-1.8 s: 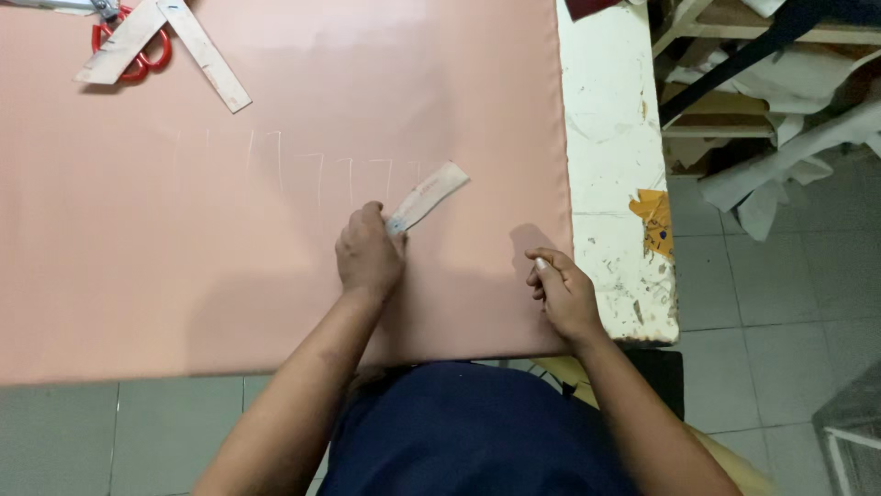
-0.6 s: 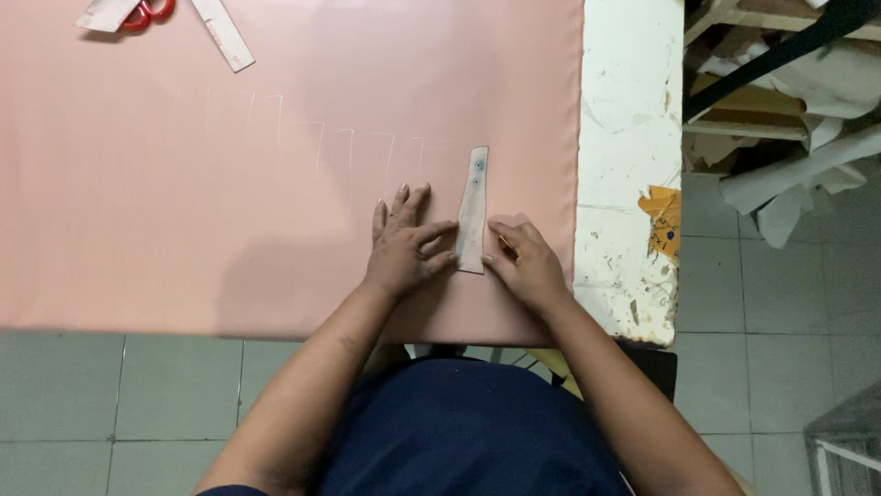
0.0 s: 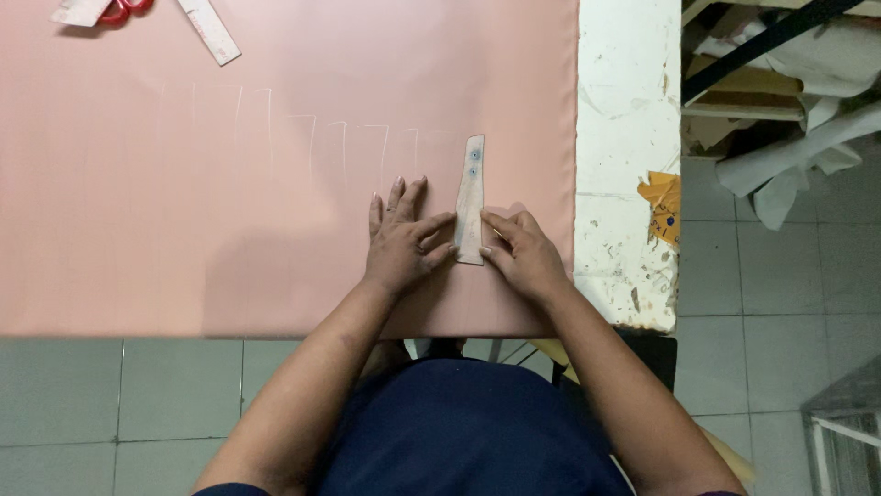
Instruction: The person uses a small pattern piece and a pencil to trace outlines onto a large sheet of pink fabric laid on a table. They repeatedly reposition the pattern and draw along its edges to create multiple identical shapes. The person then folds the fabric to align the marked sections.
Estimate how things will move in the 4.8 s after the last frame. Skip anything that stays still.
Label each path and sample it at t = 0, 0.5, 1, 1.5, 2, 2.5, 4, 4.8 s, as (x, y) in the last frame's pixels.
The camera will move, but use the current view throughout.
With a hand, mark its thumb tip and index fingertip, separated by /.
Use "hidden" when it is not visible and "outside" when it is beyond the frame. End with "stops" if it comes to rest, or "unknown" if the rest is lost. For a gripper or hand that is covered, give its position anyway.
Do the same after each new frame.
tapered cardboard pattern piece with blue circles: (471, 200) (469, 213) (446, 218) (459, 209) (461, 210) (458, 213) (456, 220) (439, 201)
thin yellow marking pencil: (498, 233) (491, 232) (445, 200) (470, 141) (485, 157) (482, 280) (480, 178) (491, 188)
left hand: (455, 252)/(455, 216) (456, 267)/(464, 252) (449, 264)/(444, 246) (460, 253)/(457, 246) (450, 252)/(461, 227) (445, 268)/(452, 208) (439, 248)/(449, 219) (455, 252)/(430, 190)
right hand: (484, 253)/(485, 214) (484, 234)/(483, 224) (435, 209)/(437, 206) (459, 138)/(462, 137) (476, 154)/(481, 151) (480, 285)/(480, 280) (470, 179)/(471, 173) (490, 180)/(484, 190)

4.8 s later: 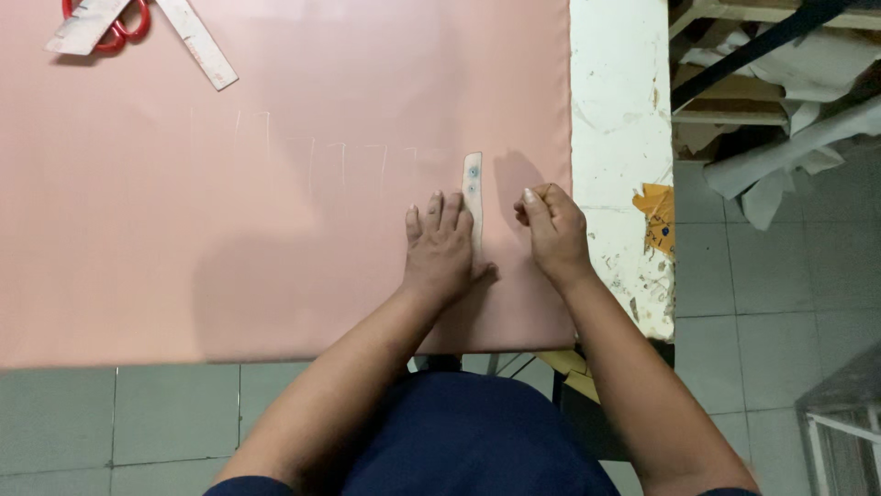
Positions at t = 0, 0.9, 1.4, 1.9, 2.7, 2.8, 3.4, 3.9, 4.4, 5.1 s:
tapered cardboard pattern piece with blue circles: (474, 215) (504, 212) (496, 201) (494, 200) (494, 199) (494, 198) (495, 200) (493, 201) (495, 203) (500, 194)
thin yellow marking pencil: (527, 201) (544, 234) (519, 229) (519, 227) (518, 227) (519, 226) (516, 228) (513, 232) (526, 177) (506, 132)
left hand: (490, 266)/(464, 204) (476, 230)/(476, 190) (475, 242)/(483, 210) (484, 257)/(478, 211) (477, 242)/(480, 210) (475, 241)/(481, 209) (490, 262)/(480, 212) (486, 262)/(476, 213) (495, 261)/(494, 229) (502, 252)/(501, 236)
right hand: (527, 194)/(519, 204) (518, 243)/(517, 246) (504, 235)/(509, 210) (503, 242)/(506, 212) (504, 245)/(506, 211) (504, 245)/(507, 211) (504, 244)/(506, 211) (502, 248)/(504, 215) (513, 185)/(512, 182) (495, 132)/(497, 132)

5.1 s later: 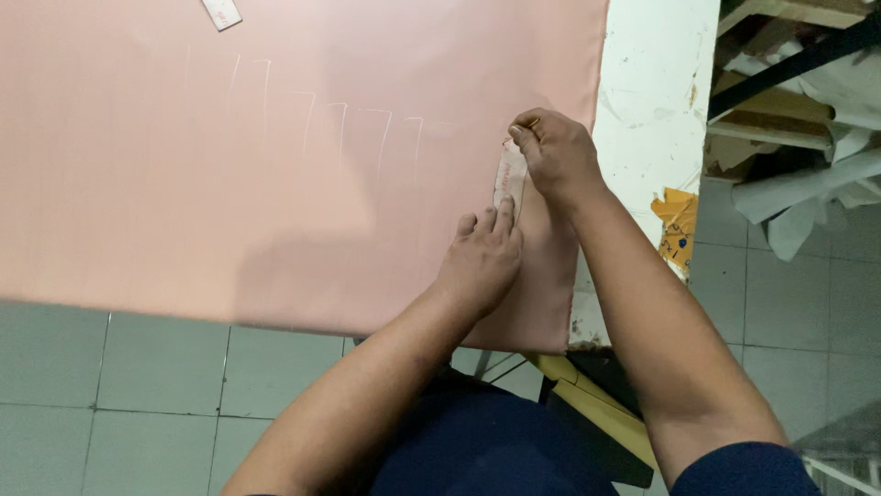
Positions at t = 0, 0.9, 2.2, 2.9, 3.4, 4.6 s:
tapered cardboard pattern piece with blue circles: (509, 193) (514, 203) (513, 200) (511, 200) (472, 176) (537, 207)
thin yellow marking pencil: (523, 128) (542, 209) (536, 231) (522, 250) (623, 267) (565, 242)
left hand: (505, 253)/(506, 236) (495, 247)/(508, 218) (487, 216)/(506, 202) (486, 219)/(502, 205) (481, 219)/(462, 174) (507, 257)/(512, 224)
right hand: (512, 126)/(514, 127) (536, 211)/(537, 205) (533, 229)/(529, 228) (513, 253)/(516, 247) (624, 265)/(607, 258) (537, 246)/(543, 240)

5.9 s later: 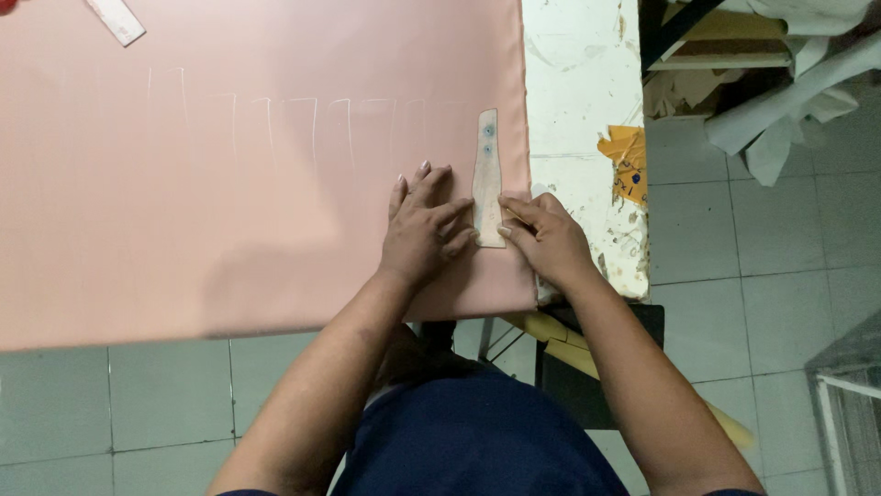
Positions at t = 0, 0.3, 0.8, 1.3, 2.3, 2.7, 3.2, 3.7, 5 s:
thin yellow marking pencil: (516, 215) (521, 216) (518, 216) (515, 216) (497, 161) (482, 171) (483, 172) (500, 110) (522, 256)
left hand: (472, 237)/(469, 204) (469, 235)/(467, 205) (469, 235)/(467, 205) (467, 233)/(467, 205) (491, 251)/(490, 220) (498, 246)/(495, 232) (503, 254)/(499, 227) (496, 229)/(497, 201) (487, 241)/(492, 197)
right hand: (503, 232)/(502, 200) (504, 230)/(506, 197) (502, 231)/(499, 201) (501, 231)/(497, 201) (484, 167)/(487, 167) (473, 172)/(478, 172) (471, 180)/(473, 182) (488, 111)/(492, 110) (528, 260)/(525, 256)

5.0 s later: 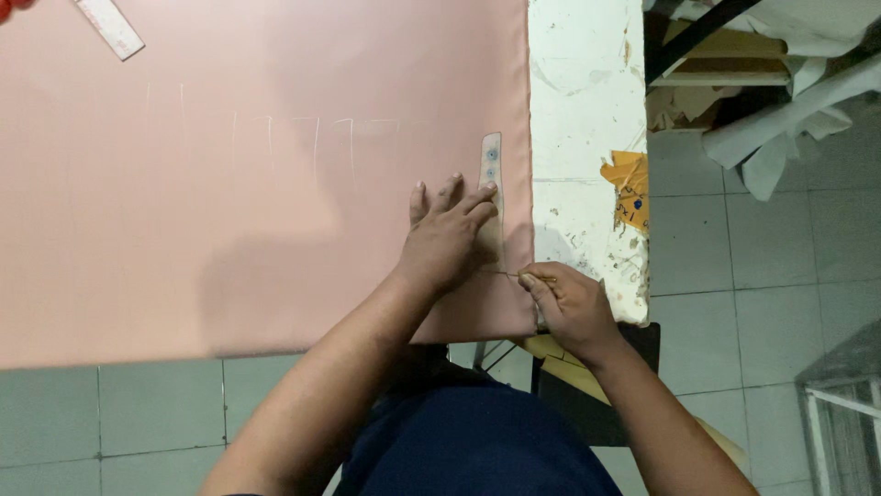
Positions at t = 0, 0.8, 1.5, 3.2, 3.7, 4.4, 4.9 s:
tapered cardboard pattern piece with blue circles: (493, 200) (494, 204) (492, 217) (493, 192) (520, 193) (255, 260) (233, 271)
thin yellow marking pencil: (520, 276) (498, 231) (521, 180) hidden hidden (493, 285) (549, 275)
left hand: (485, 259)/(491, 215) (474, 225)/(489, 215) (479, 251)/(485, 230) unknown
right hand: (526, 280)/(523, 275) (488, 234)/(488, 225) (510, 177)/(510, 178) (485, 249)/(515, 205) (501, 234)/(533, 219) (511, 259)/(498, 266) (523, 267)/(531, 263)

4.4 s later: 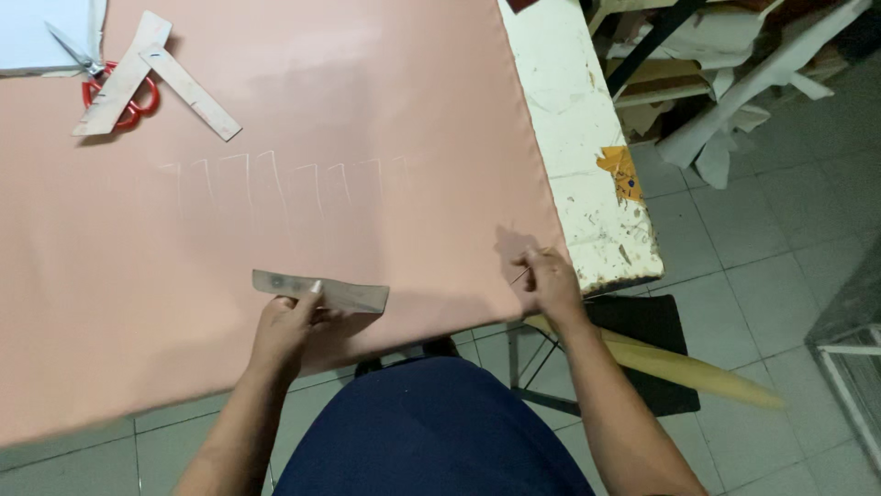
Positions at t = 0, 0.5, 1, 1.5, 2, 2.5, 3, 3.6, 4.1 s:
tapered cardboard pattern piece with blue circles: (321, 291) (303, 303) (306, 305) (308, 309) (309, 310) (309, 306) stops
thin yellow marking pencil: (520, 276) (564, 258) (559, 261) (537, 193) (506, 159) (508, 199) (508, 259) (498, 229) (450, 161)
left hand: (319, 286)/(330, 302) (297, 298)/(313, 311) (299, 299)/(314, 311) (301, 301)/(316, 314) (301, 303)/(316, 313) (302, 300)/(317, 310) (302, 297)/(316, 306) stops
right hand: (531, 249)/(520, 260) (541, 256)/(546, 253) (541, 259)/(545, 258) (516, 184)/(515, 180) (490, 149)/(485, 148) (494, 201)/(494, 200) (489, 263)/(489, 260) (475, 228)/(475, 221) (431, 152)/(426, 149)

